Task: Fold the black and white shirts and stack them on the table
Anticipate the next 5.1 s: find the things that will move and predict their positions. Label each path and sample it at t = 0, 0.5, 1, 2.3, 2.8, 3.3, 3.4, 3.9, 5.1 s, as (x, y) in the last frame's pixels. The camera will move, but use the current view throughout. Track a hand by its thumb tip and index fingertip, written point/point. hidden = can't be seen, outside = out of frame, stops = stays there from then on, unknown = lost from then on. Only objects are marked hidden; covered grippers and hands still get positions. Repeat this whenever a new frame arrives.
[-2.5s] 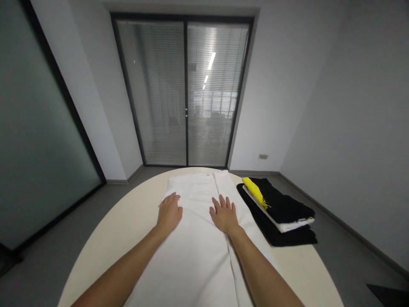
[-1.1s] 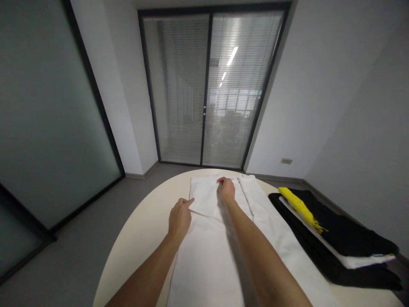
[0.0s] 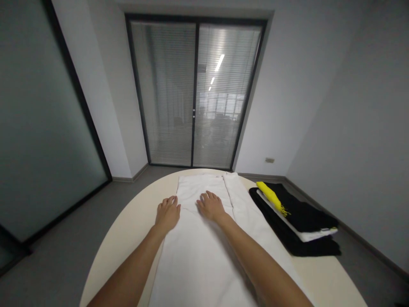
white garment: (212, 228) (213, 231) (216, 231) (233, 233) (230, 233) (225, 228) (225, 229) (228, 233) (232, 240)
left hand: (179, 205)/(179, 199) (177, 205)/(175, 199) (182, 201)/(183, 194) (229, 251)/(222, 244) (220, 271)/(217, 273) (209, 248)/(202, 247) (207, 255)/(199, 254) (212, 282)/(208, 273) outside
right hand: (198, 201)/(200, 196) (202, 218)/(203, 205) (204, 218)/(204, 207) (224, 205)/(218, 198) (216, 208)/(222, 200) (221, 196)/(222, 190) (224, 201)/(223, 194) (225, 226)/(226, 227) (225, 227)/(223, 222)

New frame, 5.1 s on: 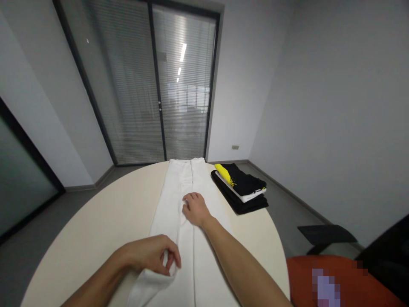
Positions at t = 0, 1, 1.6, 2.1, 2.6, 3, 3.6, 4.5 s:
left hand: (165, 281)/(180, 271) (177, 298)/(182, 296) outside/(192, 303) (194, 303)/(196, 303) (192, 303)/(198, 303) (194, 302)/(209, 288) (203, 306)/(201, 300) (208, 306)/(203, 305)
right hand: (185, 205)/(183, 201) (186, 201)/(177, 202) (183, 207)/(178, 205) (182, 206)/(178, 204) (182, 206)/(178, 204) (181, 206)/(178, 204) (187, 202)/(181, 197) (222, 210)/(222, 209)

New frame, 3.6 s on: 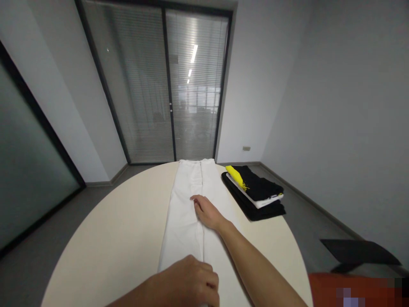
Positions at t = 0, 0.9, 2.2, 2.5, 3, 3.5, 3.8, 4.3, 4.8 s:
left hand: outside outside outside outside/(210, 305) (220, 301)/(213, 302) outside outside outside/(222, 275) outside/(222, 298)
right hand: (196, 204)/(190, 199) (233, 215)/(233, 214) (227, 212)/(224, 208) (227, 212)/(223, 208) (228, 212)/(223, 209) (229, 213)/(225, 209) (228, 212)/(225, 208) (206, 206)/(206, 197) (200, 240)/(200, 215)

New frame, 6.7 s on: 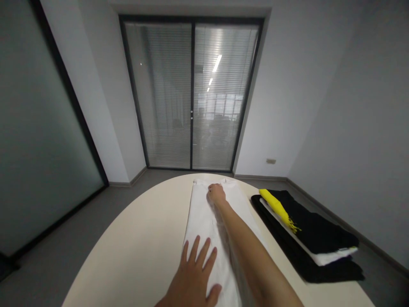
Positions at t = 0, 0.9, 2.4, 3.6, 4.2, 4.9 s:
white garment: (219, 239) (220, 238) (224, 251) (227, 266) stops
left hand: (215, 291)/(218, 251) (218, 297)/(218, 255) (215, 274)/(212, 242) (220, 300)/(231, 272) (223, 306)/(229, 267) (224, 306)/(227, 264)
right hand: (211, 190)/(209, 186) (195, 189)/(195, 185) (219, 221)/(227, 218) (231, 258)/(238, 260) (231, 271)/(235, 276) (230, 286)/(234, 287)

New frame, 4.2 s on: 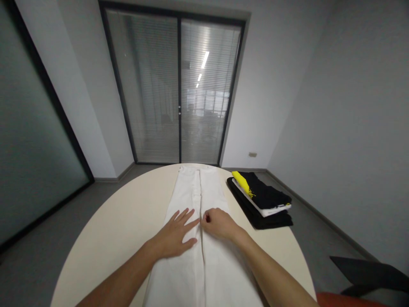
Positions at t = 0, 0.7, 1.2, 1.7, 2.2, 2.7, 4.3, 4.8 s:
left hand: (194, 242)/(201, 220) (195, 241)/(200, 218) (190, 234)/(197, 238) (194, 232)/(198, 236) (196, 239)/(201, 238) (197, 246)/(199, 221) (193, 239)/(199, 216) (194, 241)/(200, 215)
right hand: (202, 220)/(205, 225) (200, 230)/(204, 232) (205, 235)/(202, 231) (207, 236)/(201, 235) (208, 242)/(205, 240) (204, 212)/(204, 214) (190, 178)/(190, 175) (185, 175)/(181, 174)

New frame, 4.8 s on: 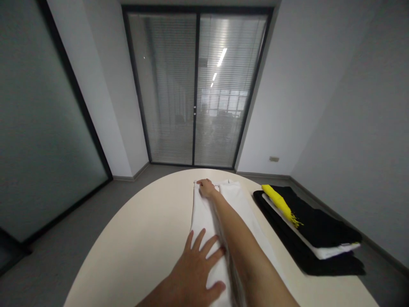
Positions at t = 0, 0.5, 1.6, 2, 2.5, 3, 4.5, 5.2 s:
white garment: (225, 239) (226, 240) (229, 245) (231, 253) (230, 252) (230, 251) (236, 258) (237, 257)
left hand: (222, 290)/(228, 249) (221, 291)/(226, 249) (219, 265)/(221, 238) (218, 270)/(221, 242) (223, 277)/(220, 245) (224, 276)/(223, 248) outside outside
right hand: (203, 185)/(198, 182) (215, 184)/(221, 184) (214, 211)/(222, 201) (223, 228)/(225, 213) (225, 222)/(228, 210) (223, 231)/(229, 214) (252, 249)/(245, 229) (239, 265)/(233, 235)

